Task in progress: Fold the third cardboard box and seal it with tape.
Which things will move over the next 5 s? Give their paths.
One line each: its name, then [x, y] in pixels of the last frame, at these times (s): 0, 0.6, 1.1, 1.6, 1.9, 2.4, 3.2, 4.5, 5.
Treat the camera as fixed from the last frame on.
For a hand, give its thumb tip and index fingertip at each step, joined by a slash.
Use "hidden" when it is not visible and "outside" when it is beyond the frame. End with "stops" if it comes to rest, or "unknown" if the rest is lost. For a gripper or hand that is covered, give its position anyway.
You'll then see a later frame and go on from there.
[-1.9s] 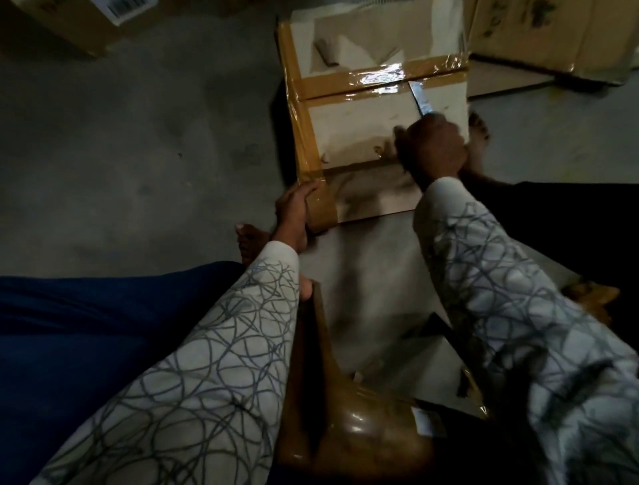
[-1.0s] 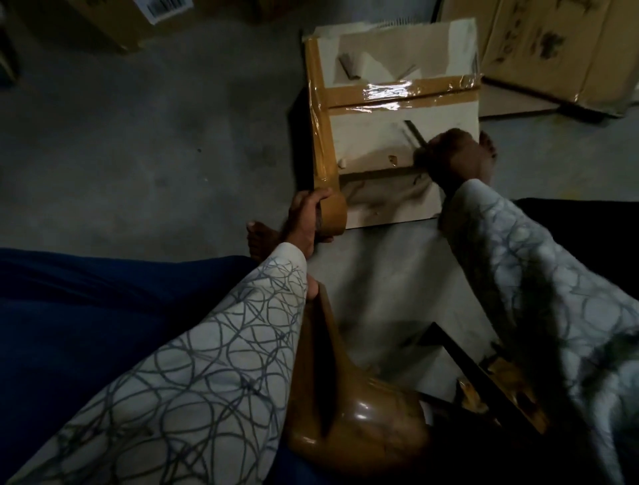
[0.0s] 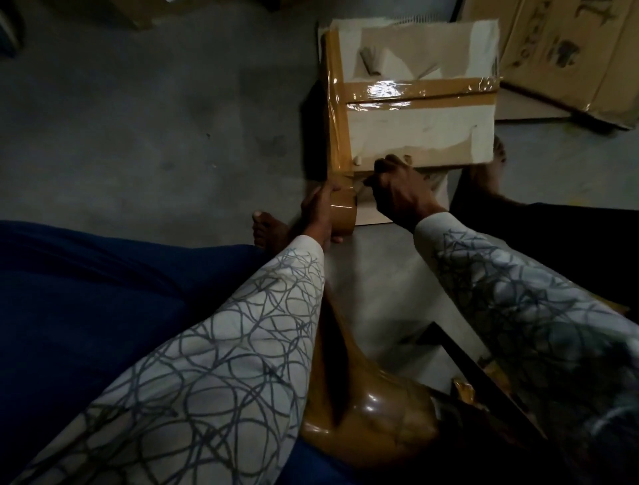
brown packing tape roll: [341, 210] [339, 222] [396, 280] [423, 367] [431, 372] [562, 230] [537, 93] hidden [484, 181]
thin metal cutter blade: [361, 188] [411, 237] [439, 264] [507, 328] [494, 335] outside [578, 59] hidden hidden
left hand: [339, 183]/[339, 194] [344, 198]/[337, 196] [419, 245]/[394, 235] [399, 278]/[387, 276] [382, 220]/[368, 227] outside outside/[486, 5] [495, 19]/[460, 24] [502, 77]/[491, 82]
right hand: [379, 185]/[373, 180] [413, 249]/[413, 248] [435, 257]/[407, 243] [414, 360]/[445, 345] [417, 357]/[450, 354] [587, 193]/[584, 229] [553, 60]/[553, 74] unknown

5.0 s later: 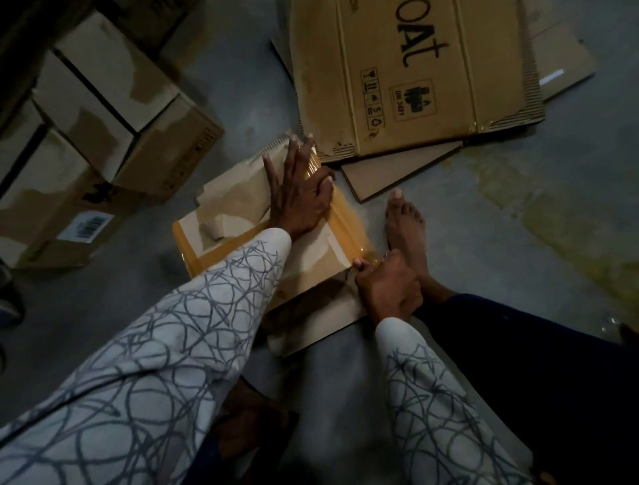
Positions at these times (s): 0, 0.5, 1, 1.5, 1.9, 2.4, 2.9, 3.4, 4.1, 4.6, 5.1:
brown packing tape roll: [369, 278] [372, 281] [371, 283] [379, 282] [390, 278] [376, 284] [383, 310] [384, 314] [374, 329] [326, 382] [236, 462]
left hand: [329, 181]/[333, 180] [375, 244]/[378, 244] [317, 158]/[308, 139] [227, 268]/[197, 262] [199, 278]/[212, 276] [259, 290]/[262, 277] [375, 295]/[375, 291] [357, 299]/[359, 303] [354, 319]/[355, 330] [302, 384]/[300, 387] outside
right hand: [363, 260]/[384, 263] [372, 261]/[390, 260] [360, 251]/[389, 255] [354, 246]/[397, 222] [357, 253]/[390, 224] [345, 259]/[386, 214] [383, 270]/[400, 267] [398, 289]/[405, 266] [376, 317]/[377, 315] [367, 356]/[382, 313] outside

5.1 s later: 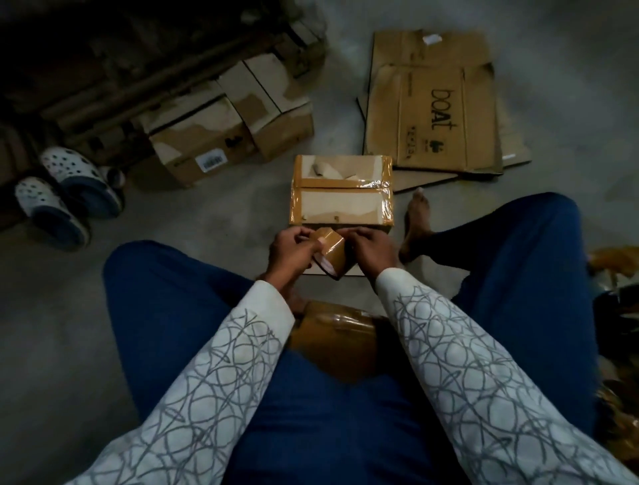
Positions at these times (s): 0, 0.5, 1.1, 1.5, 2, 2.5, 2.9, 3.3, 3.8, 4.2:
worn cardboard box with brown tape: [341, 198] [341, 198] [341, 198] [341, 198] [341, 198] [341, 198] [341, 198] [341, 198] [341, 198] [342, 176]
brown packing tape roll: [330, 252] [360, 257] [350, 255] [361, 257] [358, 262] [361, 263] [369, 262] [352, 275] stops
thin metal cutter blade: hidden hidden [406, 204] [367, 224] hidden hidden hidden hidden hidden hidden
left hand: [322, 238]/[318, 234] [347, 242]/[345, 233] [339, 234]/[338, 224] [352, 235]/[353, 225] [354, 240]/[353, 229] [358, 241]/[344, 195] [333, 242]/[330, 232] [318, 252]/[320, 252] [304, 217]/[290, 215] [305, 186]/[298, 179]
right hand: [346, 233]/[334, 234] [355, 247]/[367, 230] [388, 228]/[387, 216] [384, 237]/[384, 229] [375, 242]/[380, 237] [382, 242]/[384, 236] [376, 249]/[378, 245] [379, 250]/[379, 246] [384, 206]/[388, 215] [388, 168]/[392, 172]

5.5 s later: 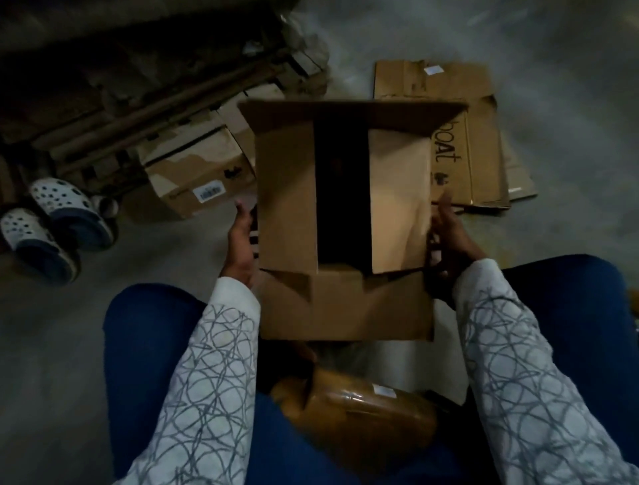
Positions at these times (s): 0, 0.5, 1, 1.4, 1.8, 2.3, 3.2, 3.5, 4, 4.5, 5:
worn cardboard box with brown tape: hidden [342, 237] [339, 256] [336, 249] [336, 249] [336, 249] [332, 238] [332, 239] [331, 235] [334, 242] [330, 241]

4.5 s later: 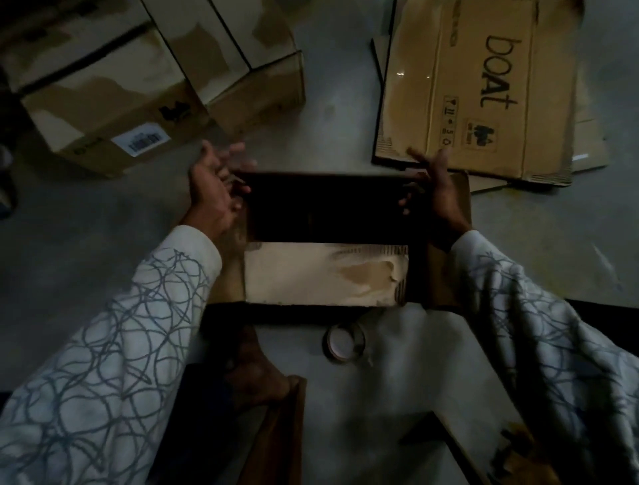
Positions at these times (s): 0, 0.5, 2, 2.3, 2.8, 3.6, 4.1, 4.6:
worn cardboard box with brown tape: [327, 240] [323, 248] [321, 242] [324, 242] [327, 235] [314, 244] [320, 243] [320, 210]
left hand: [213, 143]/[246, 155] [247, 265]/[246, 233] [320, 279]/[323, 245] [349, 268]/[339, 183] [345, 288]/[347, 193] [268, 239]/[210, 205] [328, 306]/[297, 280] [313, 282]/[299, 232]
right hand: [439, 150]/[408, 160] [393, 275]/[408, 240] [363, 283]/[372, 292] [387, 297]/[468, 256] [361, 305]/[386, 292] [352, 310]/[357, 307] [390, 298]/[394, 309] [377, 269]/[426, 247]

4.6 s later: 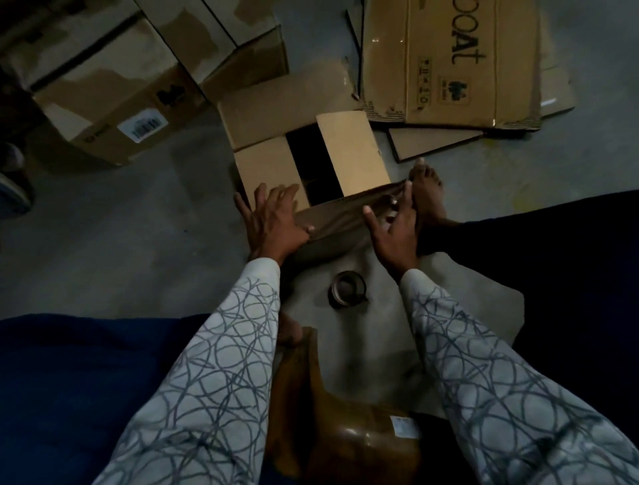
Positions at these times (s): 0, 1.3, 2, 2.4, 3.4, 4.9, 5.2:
worn cardboard box with brown tape: [313, 165] [302, 198] [327, 218] [320, 209] [341, 285] outside outside
left hand: [313, 227]/[297, 186] [257, 216]/[258, 230] [257, 198]/[255, 201] [221, 200]/[226, 199] [220, 267]/[208, 264] outside outside
right hand: [367, 207]/[408, 185] [362, 197]/[373, 187] [365, 227]/[377, 242] [395, 195]/[406, 203] [440, 272]/[474, 251] [276, 40]/[288, 67] [247, 15]/[257, 25]

